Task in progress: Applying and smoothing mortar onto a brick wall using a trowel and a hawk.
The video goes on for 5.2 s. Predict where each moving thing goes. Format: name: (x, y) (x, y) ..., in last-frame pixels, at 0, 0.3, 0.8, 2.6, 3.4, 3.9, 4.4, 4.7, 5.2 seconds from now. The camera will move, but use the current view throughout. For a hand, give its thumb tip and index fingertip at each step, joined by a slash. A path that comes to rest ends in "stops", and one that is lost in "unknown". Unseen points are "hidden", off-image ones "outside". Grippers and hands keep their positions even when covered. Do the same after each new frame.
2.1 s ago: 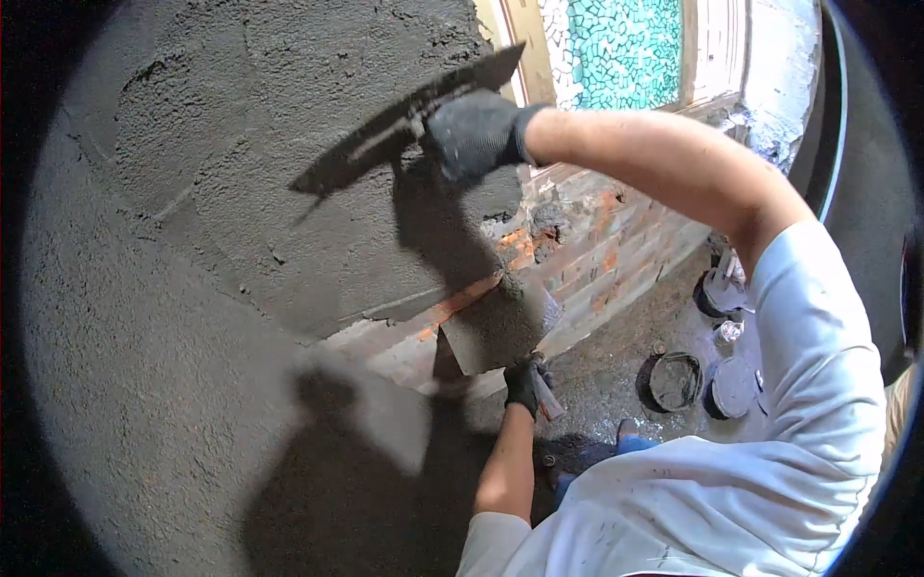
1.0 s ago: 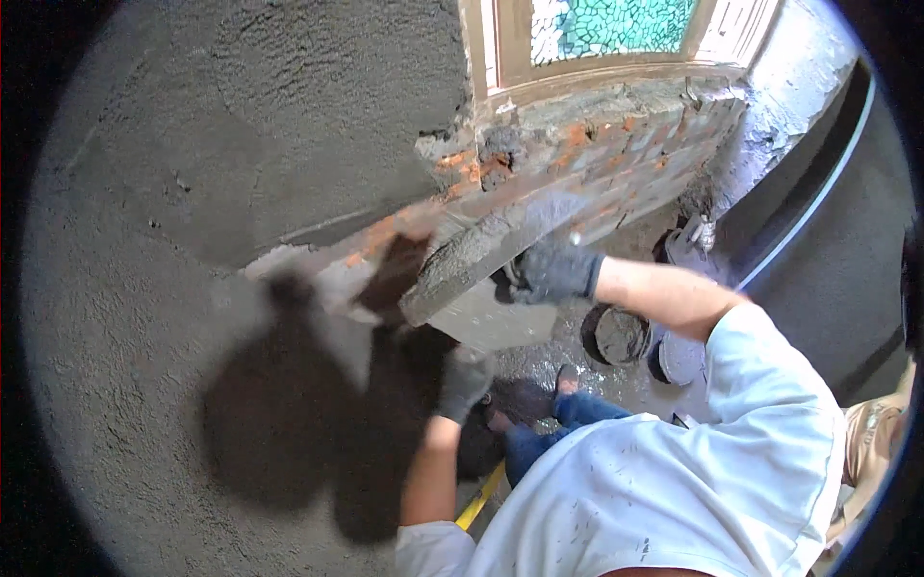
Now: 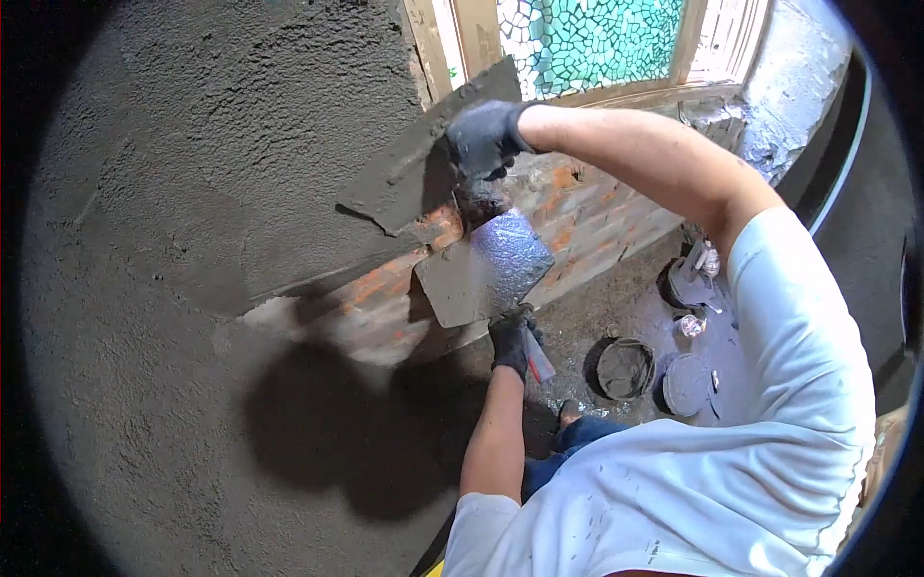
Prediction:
long rectangular plastering trowel: (430, 144) (419, 98) (403, 147) (563, 274) (512, 257) (445, 160) (433, 205) (440, 138) (608, 389)
square mortar hawk with handle: (484, 268) (479, 270) (476, 273) (498, 300) (478, 325) (472, 280) (458, 297) (447, 293) (521, 386)
left hand: (529, 307)/(526, 313) (527, 306)/(525, 308) (518, 311)/(518, 314) (523, 354)/(517, 357) (493, 375)/(484, 377) (516, 316)/(512, 323) (501, 325)/(498, 334) (485, 330)/(480, 343) (525, 420)/(523, 423)
right hand: (476, 174)/(482, 171) (464, 158)/(474, 145) (436, 202)/(452, 183) (581, 304)/(579, 284) (506, 282)/(501, 256) (481, 201)/(495, 185) (459, 246)/(469, 238) (451, 214)/(468, 205) (595, 409)/(601, 418)

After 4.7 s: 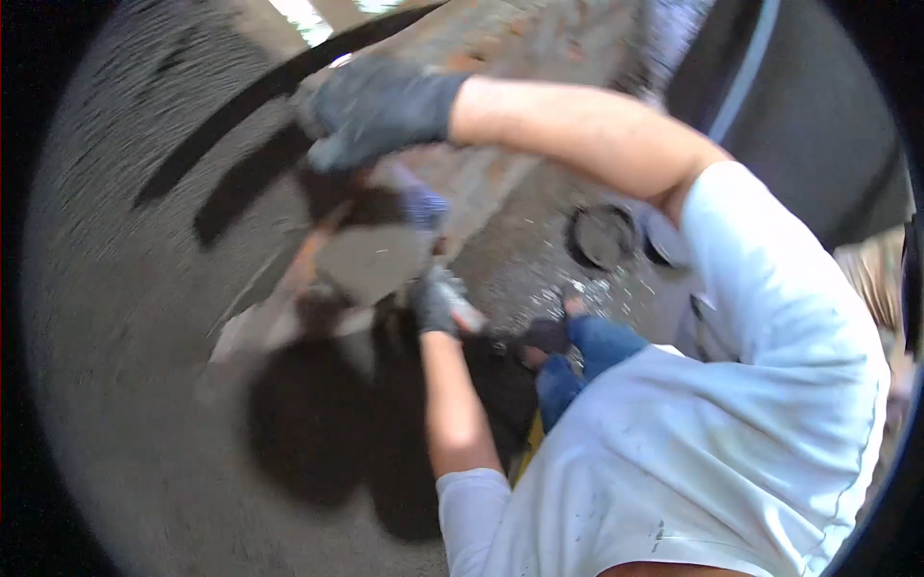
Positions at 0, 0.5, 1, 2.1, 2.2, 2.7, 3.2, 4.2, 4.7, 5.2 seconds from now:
long rectangular plastering trowel: (282, 84) (592, 264) (626, 206) (631, 215) (620, 221) (629, 221) (627, 230) (523, 247) (399, 282) (291, 309)
square mortar hawk with handle: (381, 238) (504, 294) (579, 290) (587, 270) (581, 270) (583, 274) (585, 275) (470, 234) (432, 288) (409, 302)
left hand: (438, 257)/(438, 274) (523, 326)/(523, 330) (566, 321)/(566, 324) (571, 296)/(571, 293) (569, 293)/(569, 294) (571, 301)/(569, 298) (573, 302)/(572, 300) (497, 275)/(495, 272) (468, 312)/(464, 313) (443, 312)/(446, 306)
right hand: (331, 155)/(347, 137) (588, 289)/(597, 297) (631, 233)/(632, 229) (611, 222)/(611, 216) (607, 238)/(608, 237) (613, 234)/(615, 232) (620, 251)/(620, 250) (535, 270)/(542, 260) (421, 289)/(414, 276) (320, 319)/(314, 298)

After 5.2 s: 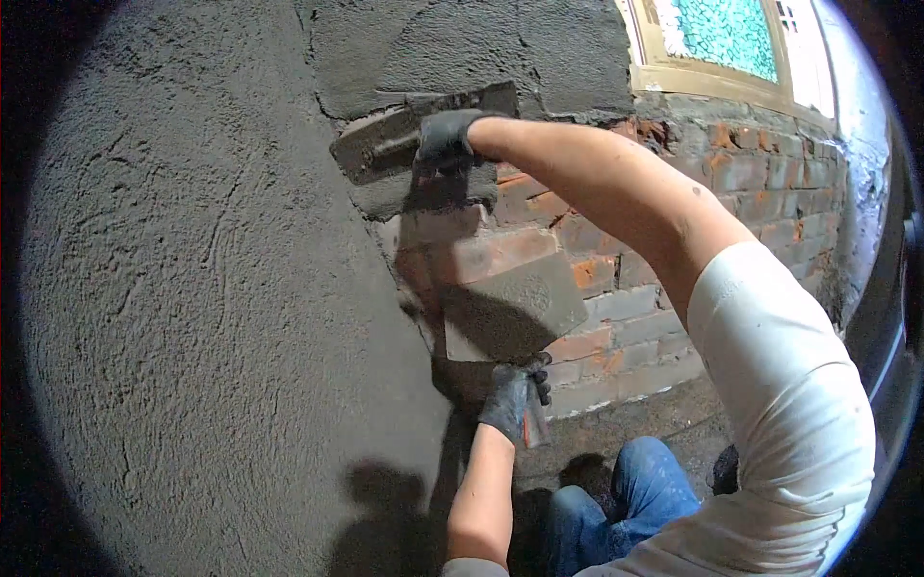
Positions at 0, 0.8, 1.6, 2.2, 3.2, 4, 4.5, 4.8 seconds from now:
long rectangular plastering trowel: (422, 133) (494, 5) (575, 178) (711, 395) (776, 468) (774, 430) (775, 454) (770, 433)
square mortar hawk with handle: (511, 309) (523, 300) (523, 337) (645, 399) (682, 517) (683, 516) (684, 517) (695, 497)
left hand: (535, 361)/(545, 359) (550, 356)/(549, 359) (557, 380)/(553, 382) (635, 457)/(628, 456) (636, 538)/(636, 536) (646, 532)/(643, 532) (651, 535)/(648, 535) (667, 516)/(663, 515)
right hand: (427, 176)/(442, 166) (466, 37)/(476, 34) (560, 235)/(576, 229) (730, 435)/(718, 428) (753, 492)/(752, 489) (756, 428)/(753, 433) (757, 473)/(751, 469) (765, 459)/(772, 460)

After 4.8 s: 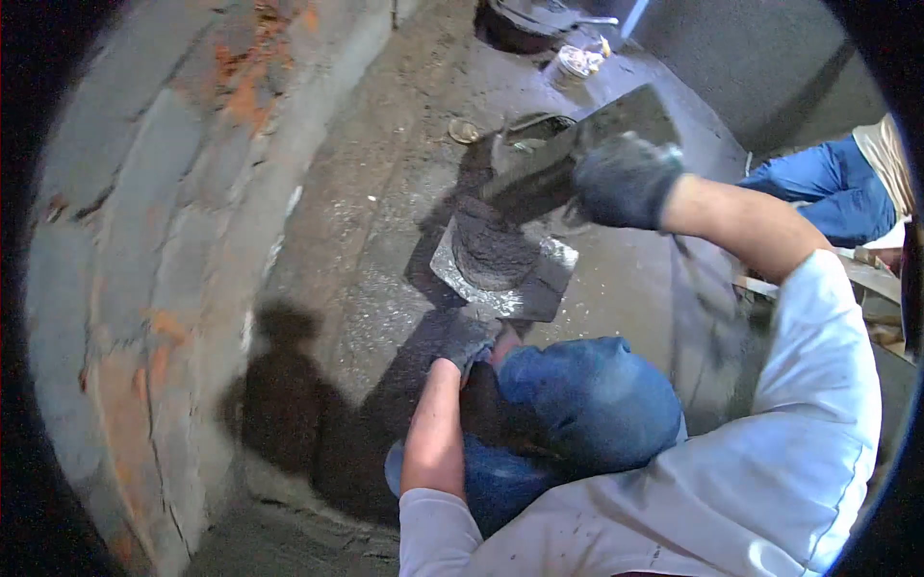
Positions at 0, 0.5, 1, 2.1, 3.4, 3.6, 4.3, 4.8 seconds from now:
long rectangular plastering trowel: (577, 151) (460, 301) hidden hidden (174, 372) (327, 228) (557, 123) (575, 212)
square mortar hawk with handle: (502, 268) (302, 309) (126, 494) hidden (307, 364) (328, 303) (500, 283) (506, 282)
left hand: (501, 323)/(491, 319) (420, 382)/(406, 377) (216, 502)/(217, 500) (172, 496)/(179, 479) (365, 415)/(371, 409) (420, 327)/(415, 331) (494, 341)/(484, 333) (486, 352)/(484, 352)
right hand: (605, 202)/(615, 195) (530, 364)/(541, 325) unknown

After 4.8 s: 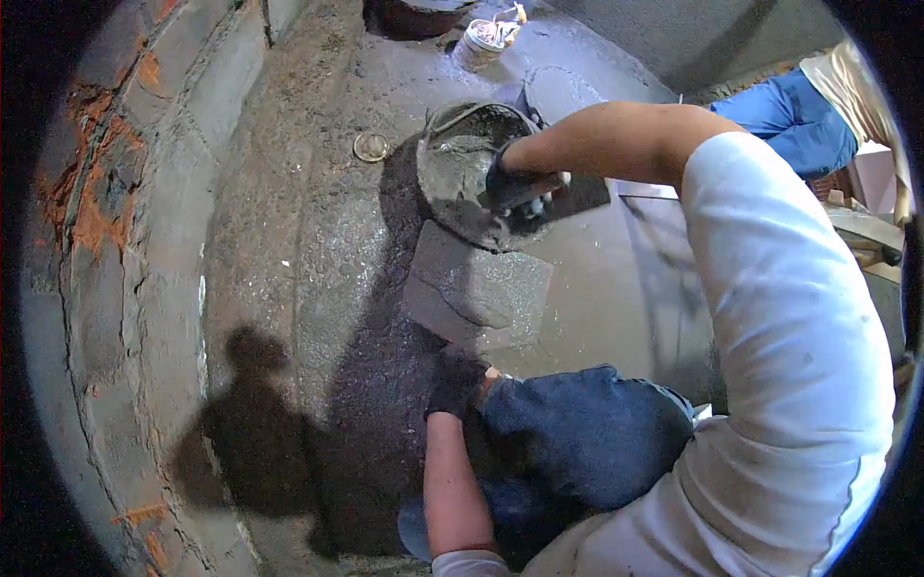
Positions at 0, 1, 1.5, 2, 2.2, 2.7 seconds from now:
long rectangular plastering trowel: (546, 202) (504, 102) (545, 146) (543, 100) (521, 145) (575, 166)
left hand: (473, 370)/(470, 370) (474, 358)/(470, 356) (483, 354)/(487, 349) (492, 357)/(489, 351) (489, 362)/(485, 357) (494, 357)/(485, 347)
right hand: (510, 220)/(513, 217) (513, 155)/(514, 150) (552, 197)/(548, 190) (538, 142)/(536, 139) (523, 200)/(521, 202) (593, 225)/(586, 218)

